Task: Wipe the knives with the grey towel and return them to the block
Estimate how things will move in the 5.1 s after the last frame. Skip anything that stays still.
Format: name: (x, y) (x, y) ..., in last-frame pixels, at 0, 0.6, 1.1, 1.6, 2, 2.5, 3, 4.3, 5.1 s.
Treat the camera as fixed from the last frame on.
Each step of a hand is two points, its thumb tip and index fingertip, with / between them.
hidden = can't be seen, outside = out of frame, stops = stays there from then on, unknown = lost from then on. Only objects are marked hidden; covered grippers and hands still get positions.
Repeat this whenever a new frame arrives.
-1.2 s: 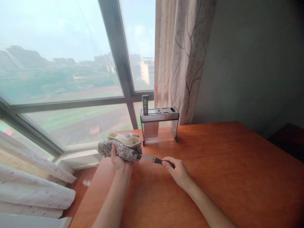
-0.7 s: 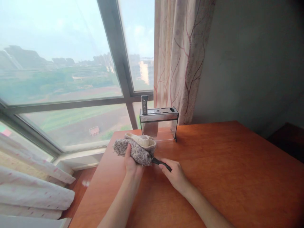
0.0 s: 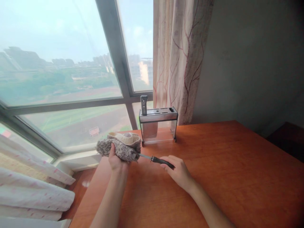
grey fluffy towel: (120, 147) (130, 145) (133, 146) (134, 147) (132, 146) (129, 145) (127, 144) (133, 150) hidden
black-handled sharpening steel: (143, 156) (160, 148) (162, 147) (164, 147) (162, 146) (157, 148) (152, 148) (148, 161) (146, 163)
left hand: (113, 144)/(119, 136) (129, 141)/(128, 139) (132, 142)/(131, 140) (133, 143)/(131, 140) (130, 141)/(129, 140) (126, 140)/(125, 138) (123, 141)/(125, 136) (127, 144)/(131, 138) unknown
right hand: (163, 164)/(159, 161) (182, 148)/(180, 147) (186, 145)/(185, 144) (188, 144)/(187, 147) (188, 144)/(186, 144) (184, 147)/(182, 151) (175, 153)/(174, 149) (160, 167)/(157, 174) (158, 174)/(155, 167)

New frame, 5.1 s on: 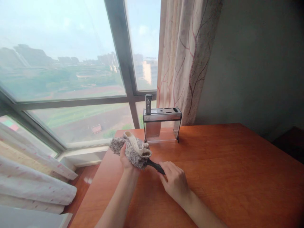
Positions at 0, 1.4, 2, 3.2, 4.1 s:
grey fluffy towel: hidden (122, 148) (122, 148) (147, 146) (128, 143)
black-handled sharpening steel: (149, 161) (145, 156) (146, 153) (161, 158) (154, 151)
right hand: (160, 173)/(157, 166) (165, 165)/(164, 159) (171, 158)/(170, 153) (167, 163)/(163, 157) (183, 149)/(178, 162)

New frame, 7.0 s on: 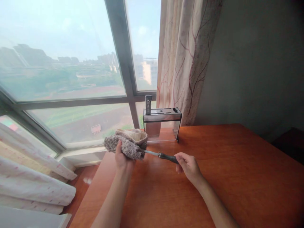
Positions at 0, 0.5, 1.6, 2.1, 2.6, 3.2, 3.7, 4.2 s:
grey fluffy towel: (127, 144) (135, 148) (149, 159) (163, 187) (166, 183) (167, 175) (168, 179) (164, 172)
black-handled sharpening steel: (150, 153) (150, 164) (179, 147) (179, 145) (171, 144) (172, 140) (174, 143) (166, 139)
left hand: (121, 140)/(125, 134) (127, 143)/(132, 137) (148, 150)/(150, 147) (168, 184)/(175, 174) (166, 177)/(173, 169) (170, 167)/(172, 161) (171, 171)/(173, 163) (166, 162)/(168, 153)
right hand: (177, 155)/(174, 163) (159, 174)/(159, 173) (206, 140)/(201, 142) (191, 120)/(188, 126) (174, 122)/(176, 131) (174, 121)/(176, 128) (178, 119)/(180, 127) (165, 131)/(167, 136)

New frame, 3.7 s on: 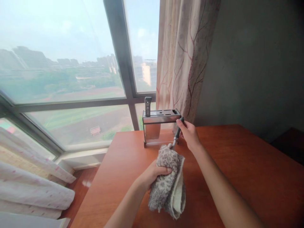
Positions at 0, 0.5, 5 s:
grey fluffy towel: (168, 181) (164, 174) (194, 143)
black-handled sharpening steel: (174, 144) (166, 141) (182, 144)
left hand: (171, 173)/(173, 165) (166, 164)/(168, 155) (164, 159)/(165, 163)
right hand: (178, 120)/(180, 128) (164, 133)/(166, 137) (206, 136)/(198, 131)

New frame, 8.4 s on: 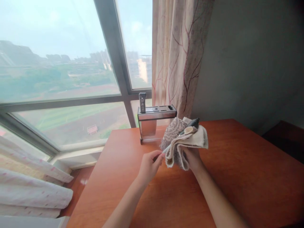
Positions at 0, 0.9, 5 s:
grey fluffy towel: (183, 141) (184, 143) (174, 138)
black-handled sharpening steel: (168, 148) (175, 142) (172, 144)
left hand: (164, 154)/(164, 162) (165, 154)/(167, 164) (161, 154)/(160, 153)
right hand: (179, 143)/(181, 135) (186, 141)/(178, 143) (187, 139)/(179, 136)

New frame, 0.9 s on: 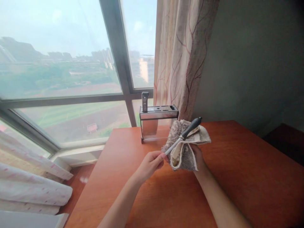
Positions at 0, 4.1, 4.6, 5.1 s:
grey fluffy towel: (186, 143) (176, 138) (182, 136) (187, 136)
left hand: (166, 154)/(168, 163) (162, 154)/(161, 153) (165, 155)/(166, 160) (164, 153)/(163, 160)
right hand: (187, 141)/(179, 143) (189, 140)/(180, 136) (193, 135)/(187, 131) (200, 137)/(198, 130)

